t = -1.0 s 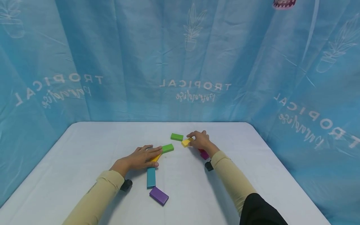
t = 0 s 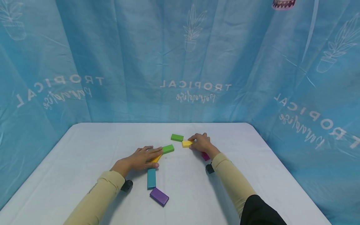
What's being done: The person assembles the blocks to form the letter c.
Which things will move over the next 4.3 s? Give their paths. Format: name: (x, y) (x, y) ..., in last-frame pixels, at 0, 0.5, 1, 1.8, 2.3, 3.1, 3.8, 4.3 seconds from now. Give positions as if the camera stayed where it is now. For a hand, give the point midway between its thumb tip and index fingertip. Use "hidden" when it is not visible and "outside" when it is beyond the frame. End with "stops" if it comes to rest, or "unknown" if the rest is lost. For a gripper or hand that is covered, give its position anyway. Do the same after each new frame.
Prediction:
yellow rectangular block: (187, 144) (186, 144) (185, 165) (179, 201) (178, 204) stops
right hand: (185, 143) (183, 144) (182, 165) (177, 201) (175, 205) (174, 205) (173, 204) (176, 172)

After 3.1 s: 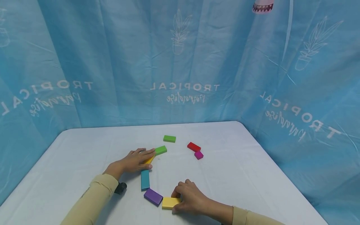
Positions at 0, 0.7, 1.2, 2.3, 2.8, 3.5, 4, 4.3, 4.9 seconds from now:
right hand: (168, 205) (167, 203) (169, 172) (172, 135) (171, 134) (168, 137) stops

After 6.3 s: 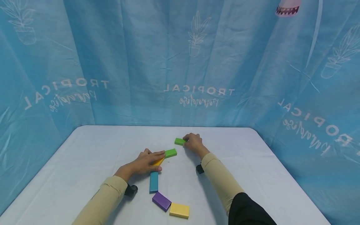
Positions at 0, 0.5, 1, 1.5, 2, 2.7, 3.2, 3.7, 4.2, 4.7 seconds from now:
green rectangular block: (181, 142) (182, 139) (183, 148) (184, 153) stops
right hand: (180, 141) (182, 139) (183, 147) (184, 152) (183, 153) (183, 153) (183, 153) (183, 153) (183, 153) (191, 145)

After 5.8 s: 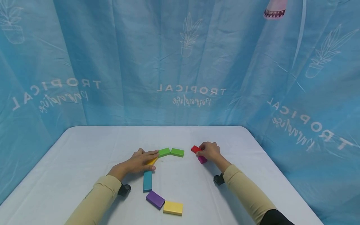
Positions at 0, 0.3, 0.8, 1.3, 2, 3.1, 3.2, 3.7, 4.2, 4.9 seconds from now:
red rectangular block: (197, 151) (197, 151) (197, 151) (199, 149) (197, 175) (192, 205) stops
right hand: (194, 151) (194, 151) (195, 151) (196, 149) (194, 174) (188, 204) (188, 204) (188, 204) (187, 204) (191, 174)

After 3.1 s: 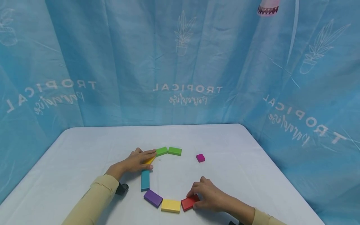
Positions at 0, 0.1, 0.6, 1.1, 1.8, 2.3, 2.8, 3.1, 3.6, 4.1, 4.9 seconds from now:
small magenta block: (200, 157) (200, 157) (200, 157) (200, 157) (200, 157) (200, 157) (200, 158) (200, 158) (200, 158) (201, 158) (201, 176)
right hand: (186, 202) (186, 202) (185, 201) (185, 201) (188, 172) (193, 153) (196, 155) (196, 156) (196, 157) (196, 157) (197, 175)

